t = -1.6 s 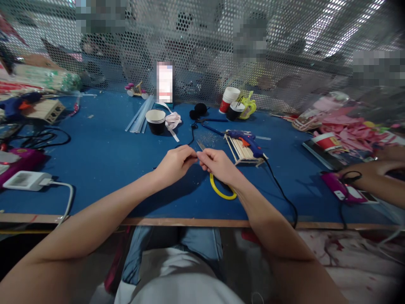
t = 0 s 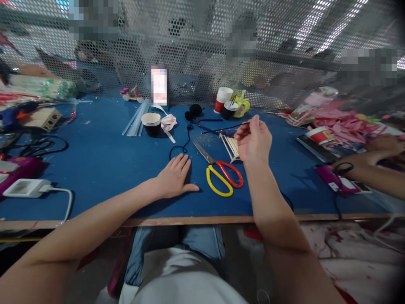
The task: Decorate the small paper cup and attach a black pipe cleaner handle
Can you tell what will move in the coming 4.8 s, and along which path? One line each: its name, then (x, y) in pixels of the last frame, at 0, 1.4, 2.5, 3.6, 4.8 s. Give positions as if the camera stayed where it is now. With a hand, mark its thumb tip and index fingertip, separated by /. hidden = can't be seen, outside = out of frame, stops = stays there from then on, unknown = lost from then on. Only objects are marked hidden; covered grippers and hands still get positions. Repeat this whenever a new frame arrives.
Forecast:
black pipe cleaner: (228, 127) (247, 129) (211, 144) (192, 148) (194, 157)
left hand: (201, 190)/(194, 162) (244, 249)/(245, 202) (206, 156)/(211, 139) (183, 141)/(187, 144) (177, 135)/(181, 146)
right hand: (262, 112)/(249, 124) (289, 105)/(277, 119) (241, 122)/(235, 133) (212, 133)/(211, 142) (214, 139)/(210, 147)

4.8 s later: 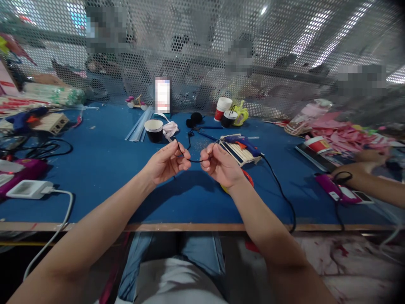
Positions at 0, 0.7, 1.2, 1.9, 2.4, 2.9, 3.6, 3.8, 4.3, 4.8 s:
black pipe cleaner: (195, 161) (197, 165) (195, 162) (198, 161) (196, 160) (196, 158) (176, 157) (178, 157) stops
left hand: (179, 141)/(183, 151) (183, 147)/(184, 154) (179, 141)/(180, 146) (185, 147)/(189, 149) (186, 152)/(190, 151) (187, 150)/(191, 148) (183, 145)/(185, 145) (186, 148)/(188, 148) (188, 150)/(189, 151) (189, 150)/(191, 151)
right hand: (214, 145)/(210, 152) (212, 147)/(209, 155) (212, 145)/(209, 150) (213, 144)/(211, 150) (209, 148)/(206, 155) (208, 148)/(206, 154) (220, 153)/(224, 157) (242, 159)/(244, 155) (241, 157)/(240, 157) (238, 155)/(238, 155)

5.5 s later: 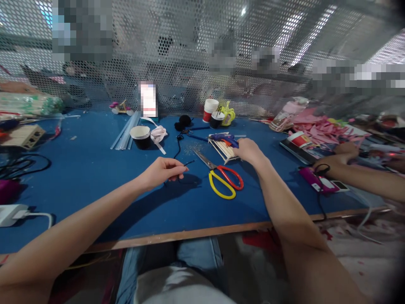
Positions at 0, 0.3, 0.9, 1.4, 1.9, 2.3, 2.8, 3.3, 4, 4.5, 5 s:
black pipe cleaner: (181, 166) (179, 164) (178, 160) (176, 159) (176, 160) (176, 160) (176, 160) (176, 161) (175, 159) (173, 162) (175, 165)
blue hot glue gun: (228, 140) (226, 137) (208, 111) (198, 137) (201, 144) (200, 145) (201, 145) (200, 146) (202, 143) (200, 140) (200, 140)
left hand: (187, 168)/(185, 174) (186, 164)/(184, 171) (180, 163)/(183, 164) (177, 160)/(179, 161) (177, 160)/(180, 162) (177, 160)/(180, 162) (177, 161)/(180, 162) (178, 161)/(181, 163) (177, 160)/(180, 161) (175, 154)/(179, 158) (174, 154)/(178, 156)
right hand: (234, 148)/(236, 147) (233, 144)/(238, 139) (218, 146)/(217, 147) (205, 161)/(206, 164) (208, 166)/(207, 168) (206, 167)/(206, 169) (207, 167)/(207, 168) (206, 168)/(206, 167) (210, 164)/(209, 162) stops

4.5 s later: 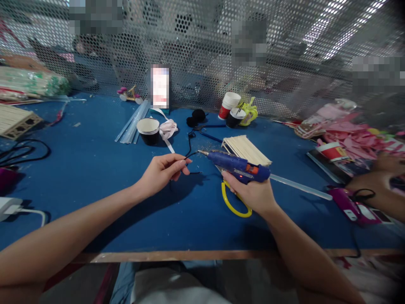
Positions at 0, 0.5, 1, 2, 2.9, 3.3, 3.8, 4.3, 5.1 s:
black pipe cleaner: (184, 169) (185, 173) (186, 166) (190, 159) stops
left hand: (188, 161)/(191, 164) (186, 161)/(190, 162) (186, 153)/(190, 156) (184, 151)/(186, 151) stops
right hand: (225, 175)/(224, 178) (227, 175)/(223, 175) (226, 174)/(226, 178) (230, 176)/(227, 175) (229, 177)/(227, 172) (231, 176)/(229, 175) (229, 177)/(227, 168) stops

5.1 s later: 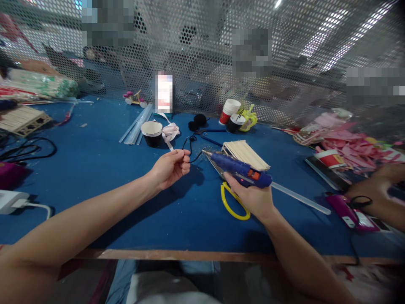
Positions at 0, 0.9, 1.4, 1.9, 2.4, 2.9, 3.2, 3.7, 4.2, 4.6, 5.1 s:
black pipe cleaner: (191, 161) (192, 164) (187, 165) (189, 157) (188, 157) (189, 157) (188, 156) (188, 156) (188, 155) (189, 157) (180, 140)
blue hot glue gun: (243, 170) (246, 168) (247, 164) (247, 165) (246, 165) (245, 167) (245, 167) (244, 167) (244, 166) (249, 163) (268, 145)
left hand: (185, 153)/(188, 153) (187, 154)/(189, 155) (190, 152)/(193, 155) (194, 155)/(195, 160) (192, 154)/(195, 158) (192, 156)/(196, 158) (192, 155)/(195, 156) (192, 155)/(195, 156) (191, 152)/(194, 156) (192, 155)/(195, 158) (186, 141)/(188, 143)
right hand: (228, 179)/(227, 173) (229, 177)/(227, 180) (229, 171)/(230, 178) (229, 171)/(232, 179) (228, 171)/(232, 179) (228, 174)/(232, 179) (231, 173)/(229, 174) (229, 176)/(229, 175) (230, 175)/(230, 175) (231, 170)/(235, 181) (250, 153)/(251, 153)

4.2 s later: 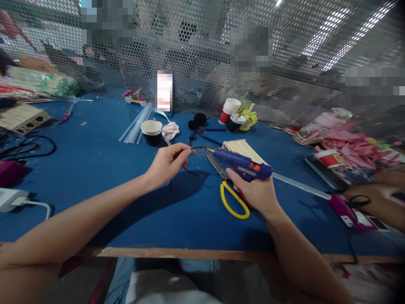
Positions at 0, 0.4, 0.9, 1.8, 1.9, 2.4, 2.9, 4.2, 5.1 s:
black pipe cleaner: (188, 154) (189, 156) (181, 139) (176, 125) (176, 125) (174, 130) (171, 130) (153, 110) (152, 117)
blue hot glue gun: (244, 165) (249, 161) (266, 144) (247, 147) (246, 145) (244, 142) stops
left hand: (191, 151)/(194, 155) (192, 153)/(195, 157) (186, 139)/(188, 142) (176, 128)/(178, 134) (176, 128)/(179, 134) (175, 133)/(177, 138) (170, 129)/(169, 134) (147, 117)/(146, 117) (143, 119)/(145, 119)
right hand: (230, 173)/(230, 174) (231, 169)/(235, 180) (250, 152)/(251, 152) (237, 156)/(251, 153) (236, 160)/(251, 148) (234, 151)/(249, 141) (178, 130)/(178, 134) (164, 112)/(163, 115) (160, 119)/(159, 120)

